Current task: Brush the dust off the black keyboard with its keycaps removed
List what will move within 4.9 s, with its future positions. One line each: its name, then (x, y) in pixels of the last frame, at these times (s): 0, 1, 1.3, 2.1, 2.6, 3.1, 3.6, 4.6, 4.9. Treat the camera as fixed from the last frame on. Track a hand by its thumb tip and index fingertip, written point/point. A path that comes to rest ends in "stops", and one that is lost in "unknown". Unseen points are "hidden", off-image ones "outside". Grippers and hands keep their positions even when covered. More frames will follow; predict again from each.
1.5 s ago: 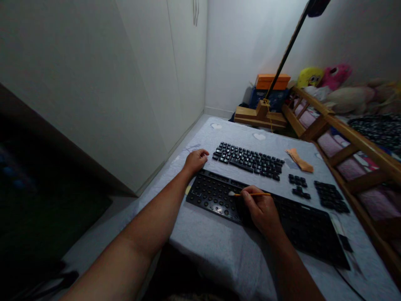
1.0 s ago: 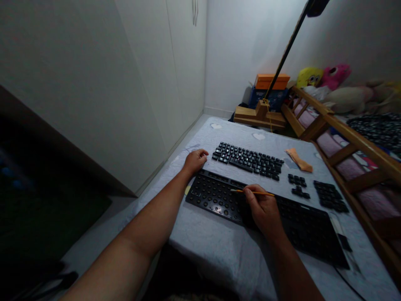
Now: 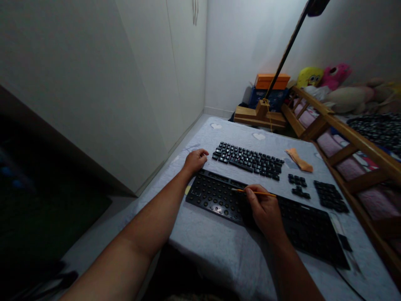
small orange-handled paintbrush: (254, 192) (251, 195) (250, 194) (251, 195) (250, 196) (250, 197) (253, 192) (250, 197) (249, 201)
right hand: (248, 189)/(244, 195) (245, 192)/(242, 200) (244, 191)/(241, 198) (244, 191)/(241, 198) (245, 193)/(243, 201) (244, 193)/(242, 203) (246, 189)/(243, 196) (243, 195)/(239, 200) (241, 199)/(240, 209)

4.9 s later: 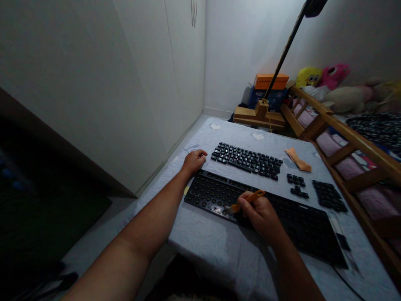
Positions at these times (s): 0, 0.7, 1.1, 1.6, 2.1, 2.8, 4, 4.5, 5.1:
small orange-handled paintbrush: (247, 201) (250, 204) (251, 200) (251, 200) (251, 203) (255, 198) (253, 202) (255, 208) (257, 208)
right hand: (239, 199)/(238, 209) (241, 203)/(242, 212) (244, 197)/(243, 205) (244, 197)/(245, 208) (243, 198)/(244, 210) (248, 193)/(248, 204) (246, 199)/(248, 211) (246, 204)/(250, 217) (248, 202)/(251, 215)

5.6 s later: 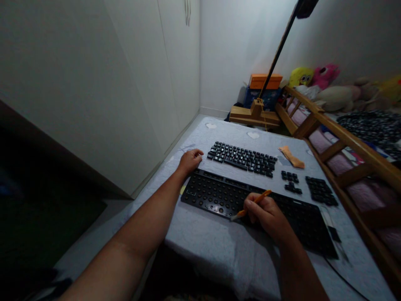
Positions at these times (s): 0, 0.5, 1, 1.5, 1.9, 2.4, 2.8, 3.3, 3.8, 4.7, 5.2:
small orange-handled paintbrush: (252, 205) (257, 198) (257, 204) (257, 194) (259, 195) (258, 197) (257, 198) stops
right hand: (244, 199)/(247, 212) (250, 194)/(250, 205) (250, 196)/(252, 209) (251, 192)/(248, 199) (253, 191)/(251, 201) (250, 193)/(249, 203) (250, 193)/(249, 203) (250, 194)/(248, 202) (250, 194)/(251, 206) (250, 194)/(251, 206) (248, 193)/(248, 204)

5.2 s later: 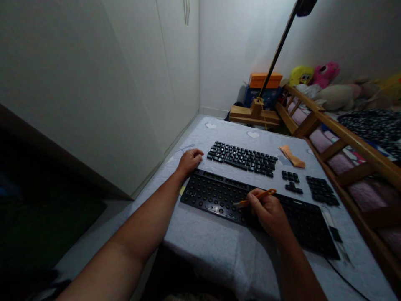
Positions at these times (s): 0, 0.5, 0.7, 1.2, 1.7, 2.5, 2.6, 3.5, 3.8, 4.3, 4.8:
small orange-handled paintbrush: (255, 199) (256, 202) (259, 198) (256, 201) (258, 199) (257, 200) (254, 201) (257, 199) (259, 201) (260, 206) (265, 203)
right hand: (249, 193)/(248, 204) (248, 196)/(250, 208) (251, 193)/(251, 204) (248, 196)/(251, 209) (249, 195)/(249, 205) (249, 195)/(248, 206) (246, 196)/(247, 208) (250, 195)/(248, 204) (252, 197)/(249, 206) (252, 201)/(252, 213) (258, 198)/(255, 208)

